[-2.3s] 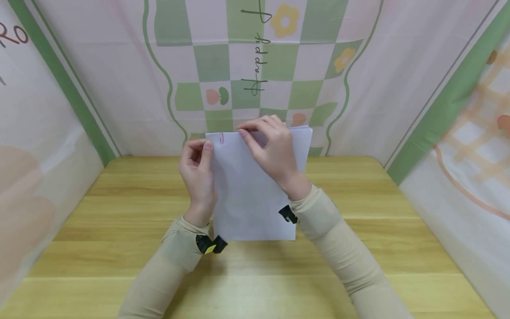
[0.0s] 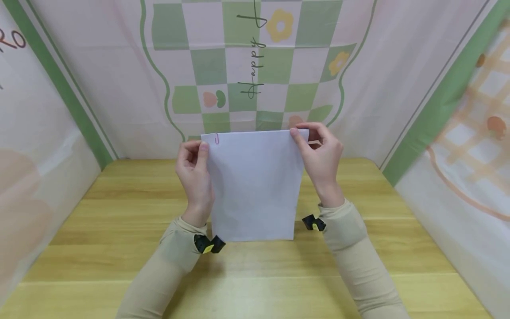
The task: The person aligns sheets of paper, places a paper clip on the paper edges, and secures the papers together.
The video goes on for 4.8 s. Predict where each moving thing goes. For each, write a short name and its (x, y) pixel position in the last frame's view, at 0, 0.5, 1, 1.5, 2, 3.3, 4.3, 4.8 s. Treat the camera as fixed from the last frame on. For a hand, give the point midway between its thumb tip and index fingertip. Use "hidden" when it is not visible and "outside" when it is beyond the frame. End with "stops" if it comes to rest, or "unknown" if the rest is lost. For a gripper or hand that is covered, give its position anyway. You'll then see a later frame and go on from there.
left hand: (215, 142) (215, 142) (214, 142) (214, 142) (214, 141) (221, 148) (230, 164) (230, 163)
right hand: (306, 128) (304, 141) (298, 148) (297, 154) (296, 162) stops

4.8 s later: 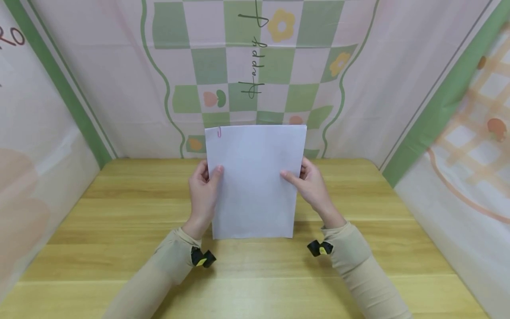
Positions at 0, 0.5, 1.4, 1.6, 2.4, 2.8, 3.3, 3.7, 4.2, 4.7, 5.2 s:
stack of white paper with a red paper clip: (254, 185) (254, 183) (256, 184) (257, 184) (257, 187) (258, 190) (259, 195) (259, 198) stops
left hand: (230, 163) (230, 161) (229, 160) (230, 161) (232, 163) (234, 166) (237, 171) (237, 173) (239, 176) (240, 179) (241, 181)
right hand: (294, 165) (295, 166) (298, 165) (298, 165) (297, 167) (298, 169) (298, 174) (297, 176) (296, 177) stops

